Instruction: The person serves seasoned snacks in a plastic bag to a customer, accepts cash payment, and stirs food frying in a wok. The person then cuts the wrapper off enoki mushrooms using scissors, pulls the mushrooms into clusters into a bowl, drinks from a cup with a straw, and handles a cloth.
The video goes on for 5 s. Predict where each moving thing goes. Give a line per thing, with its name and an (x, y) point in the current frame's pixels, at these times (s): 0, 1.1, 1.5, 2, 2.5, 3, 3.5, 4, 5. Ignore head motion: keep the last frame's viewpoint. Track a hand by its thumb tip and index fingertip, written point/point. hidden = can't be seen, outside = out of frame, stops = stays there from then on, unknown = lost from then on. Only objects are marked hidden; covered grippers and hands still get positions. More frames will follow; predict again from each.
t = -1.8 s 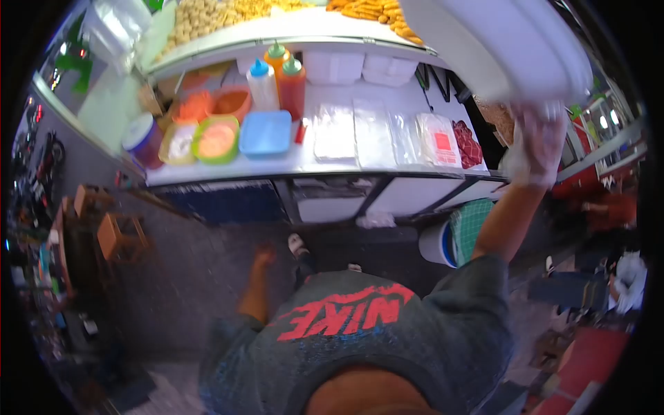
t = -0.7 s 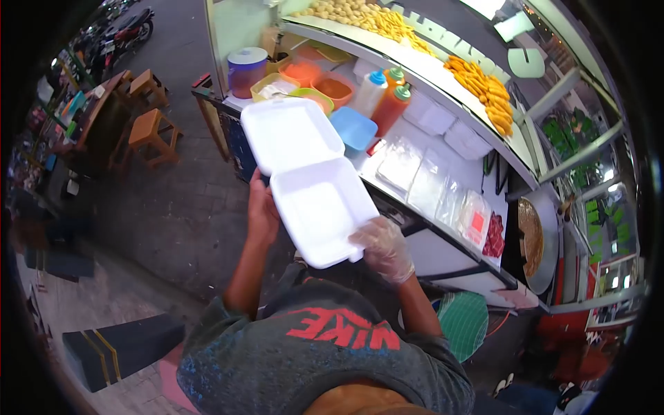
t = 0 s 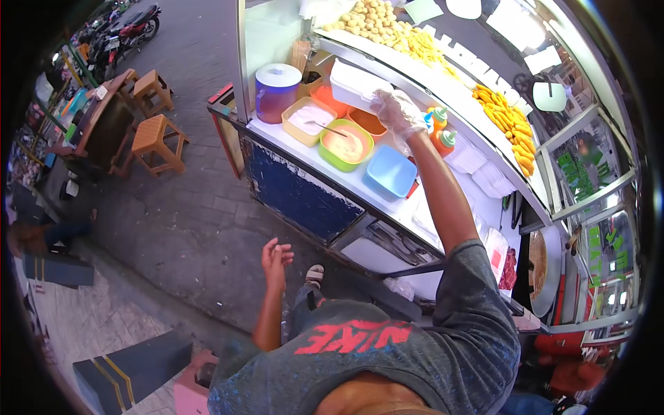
clear plastic glove: (399, 112) (376, 84) (381, 89) (403, 208) (442, 323) (457, 345) (469, 315) (503, 294) (511, 306)
left hand: (277, 246)/(277, 239) (264, 274)/(264, 273) (268, 263)/(269, 262) (351, 202)/(351, 190) (439, 291)/(437, 289) (459, 313)/(453, 311) (470, 307)/(468, 309) (504, 282)/(501, 281) (489, 269)/(487, 267)
right hand: (377, 104)/(378, 98) (370, 65)/(377, 57) (373, 74)/(376, 63) (374, 201)/(358, 194) (461, 304)/(440, 301) (467, 363)/(463, 350) (512, 298)/(507, 295) (514, 286)/(518, 278) (510, 310)/(515, 306)

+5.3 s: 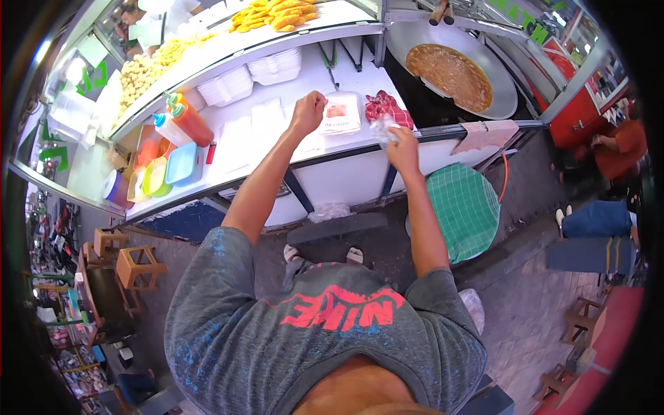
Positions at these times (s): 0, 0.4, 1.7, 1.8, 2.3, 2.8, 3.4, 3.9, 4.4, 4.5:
blue cabinet door: (182, 222) (182, 222) (182, 222) (182, 222) (182, 222) (184, 237) (187, 254) (191, 269) (189, 265) (187, 264)
left hand: (325, 101)/(322, 104) (328, 109)/(325, 112) (265, 293)/(269, 301) (266, 282)/(271, 290) (249, 330)/(250, 333) (225, 318)/(228, 321) (197, 290)/(193, 286) (193, 295)/(193, 293) (193, 300)/(191, 295) (189, 296)/(187, 291)
right hand: (394, 142)/(389, 130) (341, 148)/(335, 128) (355, 242)/(363, 245) (316, 240)/(323, 241) (190, 226)/(202, 202) (192, 243)/(197, 236) (211, 266)/(211, 262) (205, 226)/(203, 228) (207, 219)/(205, 219) (211, 220)/(209, 221)

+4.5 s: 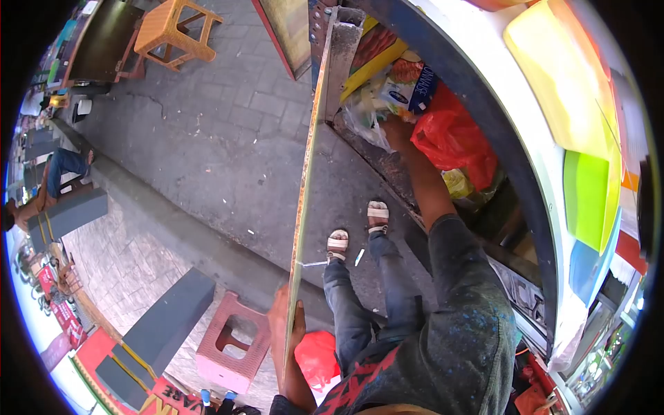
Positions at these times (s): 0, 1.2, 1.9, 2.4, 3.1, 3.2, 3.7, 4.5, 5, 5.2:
blue cabinet door: (307, 182) (309, 189) (379, 179) (416, 161) stops
bunch of enoki mushrooms: (392, 114) (411, 153) (399, 389) (451, 396) (334, 281) (331, 282) (354, 296) (395, 318) (450, 360) (484, 369)
green and clear plastic wrapper: (392, 114) (407, 162) (403, 389) (461, 392) (336, 276) (333, 277) (358, 290) (400, 311) (457, 354) (492, 363)
grey bowl of mushrooms: hidden hidden hidden hidden hidden hidden hidden (607, 347) (590, 310) (592, 308)
left hand: (297, 303)/(293, 286) (319, 306)/(311, 292) (400, 357)/(402, 356) (457, 400)/(466, 386) (345, 281)/(330, 268) (344, 285)/(332, 270) unknown
right hand: (389, 131)/(382, 124) (407, 159)/(410, 140) (414, 407)/(420, 405) outside unknown

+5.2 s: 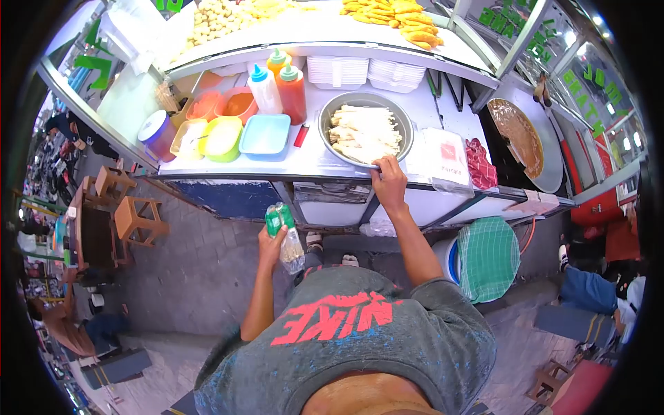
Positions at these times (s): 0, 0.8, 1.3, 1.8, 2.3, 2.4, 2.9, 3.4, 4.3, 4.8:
bunch of enoki mushrooms: (285, 238) (238, 225) (216, 213) (258, 216) (361, 257) (372, 257) (414, 278) (437, 322) (491, 340) (504, 322)
green and clear plastic wrapper: (282, 229) (236, 216) (216, 206) (255, 205) (367, 247) (378, 250) (421, 275) (443, 325) (491, 344) (506, 319)
black-handled scissors: (163, 99) (163, 99) (154, 86) (282, 219) (407, 272) (414, 276) (438, 296) (441, 351) (478, 370) (493, 331)
left hand: (285, 227)/(283, 222) (238, 214)/(240, 212) (217, 206)/(221, 201) (247, 205)/(266, 193) (375, 251)/(377, 238) (386, 257)/(388, 243) (429, 285)/(431, 275) (441, 335)/(443, 332) (488, 351)/(487, 348) (507, 322)/(507, 318)
right hand: (374, 171)/(377, 165) (169, 108)/(165, 107) (157, 84)/(154, 77) (288, 226)/(283, 206) (397, 289)/(401, 266) (403, 296)/(414, 270) (423, 310)/(436, 295) (425, 352)/(452, 338) (481, 369)/(477, 365) (488, 330)/(491, 324)

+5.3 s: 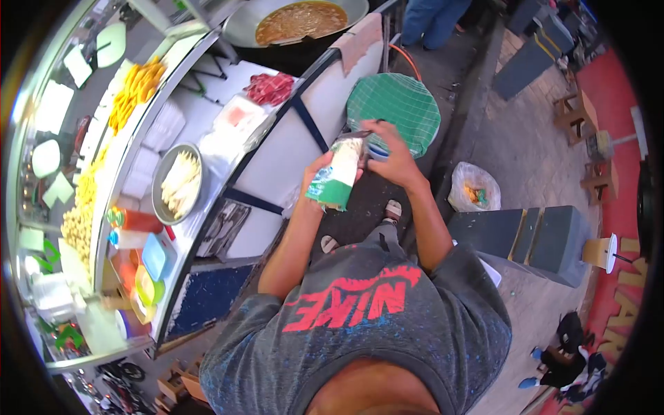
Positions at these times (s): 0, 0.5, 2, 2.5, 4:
bunch of enoki mushrooms: (338, 173) (307, 160) (431, 155) (458, 162) (448, 161)
green and clear plastic wrapper: (334, 184) (305, 175) (434, 164) (470, 158) (483, 185)
black-handled scissors: (363, 137) (344, 217) (460, 157) (485, 154) (493, 170)
left hand: (325, 149)/(351, 145) (280, 147)/(301, 137) (434, 163)/(431, 145) (458, 172)/(460, 164) (450, 168)/(451, 166)
right hand: (368, 160)/(368, 133) (340, 239)/(338, 228) (447, 163)/(451, 154) (481, 155)/(479, 151) (489, 173)/(489, 170)

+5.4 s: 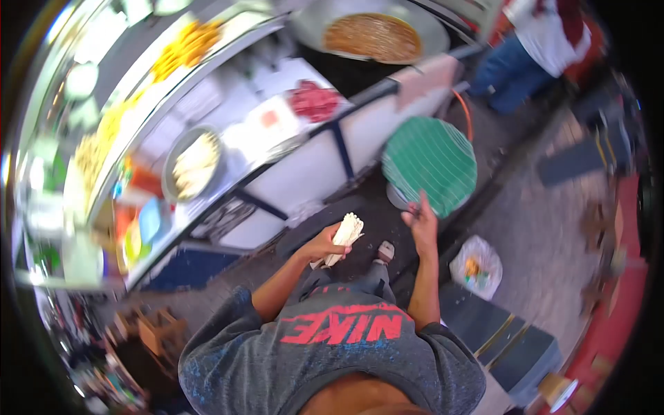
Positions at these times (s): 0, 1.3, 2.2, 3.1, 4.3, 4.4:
bunch of enoki mushrooms: (343, 239) (160, 175) (166, 179) (153, 186) (163, 185) (166, 182)
black-handled scissors: (411, 206) (259, 131) stops
left hand: (351, 250)/(355, 232) (134, 183)/(137, 171) (162, 171)/(162, 165) (145, 181)/(144, 177) (153, 179)/(155, 173) (157, 176)/(158, 169)
right hand: (405, 215)/(422, 194) (164, 171)/(162, 164) (160, 168)/(165, 167) (175, 145)/(175, 141) (166, 145)/(170, 142) (161, 155)/(165, 152)

